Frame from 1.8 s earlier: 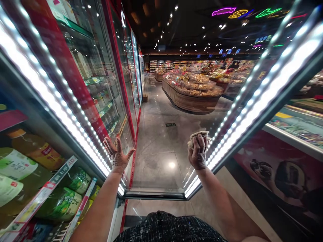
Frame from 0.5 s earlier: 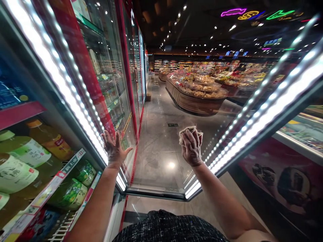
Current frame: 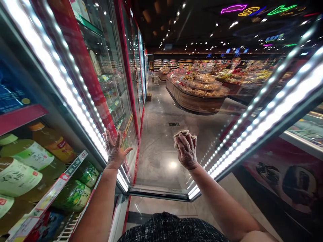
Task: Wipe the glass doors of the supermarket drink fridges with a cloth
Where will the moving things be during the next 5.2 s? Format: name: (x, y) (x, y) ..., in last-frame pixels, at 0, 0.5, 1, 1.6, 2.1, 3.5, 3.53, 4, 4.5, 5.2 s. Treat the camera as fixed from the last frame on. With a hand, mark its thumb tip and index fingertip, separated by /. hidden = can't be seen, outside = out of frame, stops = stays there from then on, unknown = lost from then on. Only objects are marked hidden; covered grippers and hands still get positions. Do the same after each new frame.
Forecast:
beige cleaning cloth: (185, 141) (174, 142) (168, 138) (157, 137) (150, 136) (120, 133) (119, 133) (112, 134) (108, 133) (110, 125)
left hand: (131, 146)/(119, 130) (130, 146)/(118, 131) (127, 147)/(118, 133) (127, 147)/(118, 133) (126, 147)/(118, 134) (124, 144)/(103, 132) (123, 144)/(102, 132) (121, 143)/(98, 133) (112, 143)/(96, 136) (118, 143)/(100, 130)
right hand: (178, 145)/(175, 136) (171, 147)/(165, 139) (164, 144)/(158, 135) (154, 142)/(146, 135) (148, 142)/(140, 136) (118, 142)/(109, 136) (117, 141)/(107, 134) (111, 141)/(103, 137) (106, 141)/(96, 136) (107, 133)/(98, 127)

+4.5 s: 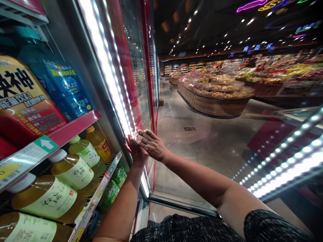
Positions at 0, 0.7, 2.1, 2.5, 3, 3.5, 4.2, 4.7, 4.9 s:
beige cleaning cloth: (143, 136) (148, 128) (153, 120) (165, 125) (177, 129) (190, 131) (225, 130) (246, 137) (256, 135)
left hand: (144, 146)/(131, 138) (150, 146)/(135, 133) (136, 131)/(129, 113) (139, 133)/(128, 112) (148, 133)/(127, 111) (148, 133)/(128, 112) (175, 144)/(159, 123) (177, 144)/(157, 123) (176, 144)/(156, 124)
right hand: (141, 144)/(134, 139) (145, 136)/(138, 130) (150, 131)/(143, 123) (163, 135)/(156, 126) (176, 137)/(169, 128) (187, 139)/(182, 128) (216, 138)/(210, 126) (233, 146)/(229, 133) (239, 144)/(245, 129)

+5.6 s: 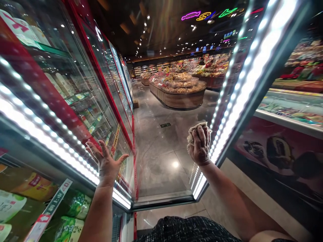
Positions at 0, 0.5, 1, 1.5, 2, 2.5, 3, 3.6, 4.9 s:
beige cleaning cloth: (198, 136) (216, 127) (208, 128) (201, 126) (194, 125) (186, 121) (179, 120) (164, 126) (141, 136)
left hand: (127, 152)/(97, 139) (128, 153)/(98, 139) (128, 152)/(100, 139) (127, 153)/(100, 138) (128, 153)/(101, 139) (129, 154)/(101, 141) (128, 154)/(102, 141) (127, 154)/(103, 140) (116, 159)/(103, 148)
right hand: (191, 141)/(194, 129) (211, 129)/(218, 117) (198, 131)/(208, 120) (193, 129)/(198, 118) (188, 130)/(188, 121) (180, 128)/(178, 117) (173, 127)/(170, 116) (160, 133)/(154, 123) (141, 144)/(129, 136)

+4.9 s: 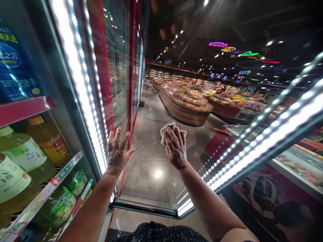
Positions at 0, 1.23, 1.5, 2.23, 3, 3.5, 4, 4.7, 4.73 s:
beige cleaning cloth: (173, 135) (158, 125) (150, 131) (138, 123) (121, 127) (109, 123) (104, 121) (114, 112) (116, 109)
left hand: (133, 148)/(128, 134) (134, 146)/(113, 129) (134, 145)/(113, 129) (134, 145)/(105, 131) (130, 143)/(104, 133) unknown
right hand: (168, 142)/(164, 131) (152, 132)/(147, 121) (146, 136)/(141, 126) (134, 132)/(126, 122) (120, 135)/(110, 127) (106, 133)/(99, 127) (99, 132)/(91, 124) (109, 119)/(101, 115) (112, 117)/(102, 113)

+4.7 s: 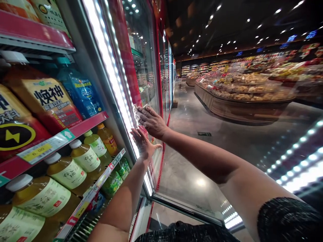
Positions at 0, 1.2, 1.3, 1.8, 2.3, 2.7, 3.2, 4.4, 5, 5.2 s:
beige cleaning cloth: (143, 114) (168, 116) (170, 119) (188, 125) (211, 129) (223, 138) (232, 139) (318, 122) outside outside
left hand: (162, 143)/(137, 128) (161, 144)/(145, 122) (161, 143)/(145, 122) (166, 139)/(146, 117) (167, 138)/(145, 118) (169, 138)/(145, 118) (169, 136)/(146, 119) (169, 136)/(146, 120) stops
right hand: (140, 121)/(134, 119) (166, 128)/(157, 121) (169, 130)/(159, 124) (186, 136)/(178, 127) (206, 139)/(199, 129) (220, 146)/(213, 136) (229, 146)/(221, 137) (298, 133)/(300, 118) outside (303, 133)/(321, 116)

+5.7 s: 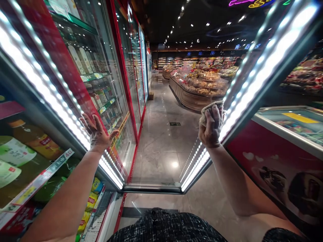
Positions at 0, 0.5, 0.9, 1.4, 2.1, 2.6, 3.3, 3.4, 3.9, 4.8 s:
beige cleaning cloth: (212, 116) (194, 112) (182, 108) (173, 112) (149, 112) (138, 111) (121, 103) (118, 103) (105, 105) (87, 109)
left hand: (120, 130)/(94, 114) (120, 133)/(99, 115) (118, 136)/(100, 114) (118, 136)/(101, 118) (117, 135)/(103, 120) (105, 128)/(86, 115) (105, 126)/(79, 109) (105, 126)/(79, 109) (104, 126)/(77, 109) (102, 125)/(65, 112)
right hand: (202, 120)/(207, 108) (184, 118)/(186, 106) (172, 118)/(171, 105) (163, 121)/(161, 110) (144, 121)/(137, 110) (136, 120)/(126, 110) (119, 116)/(107, 106) (116, 116)/(103, 105) (103, 117)/(88, 108) (86, 118)/(76, 114)

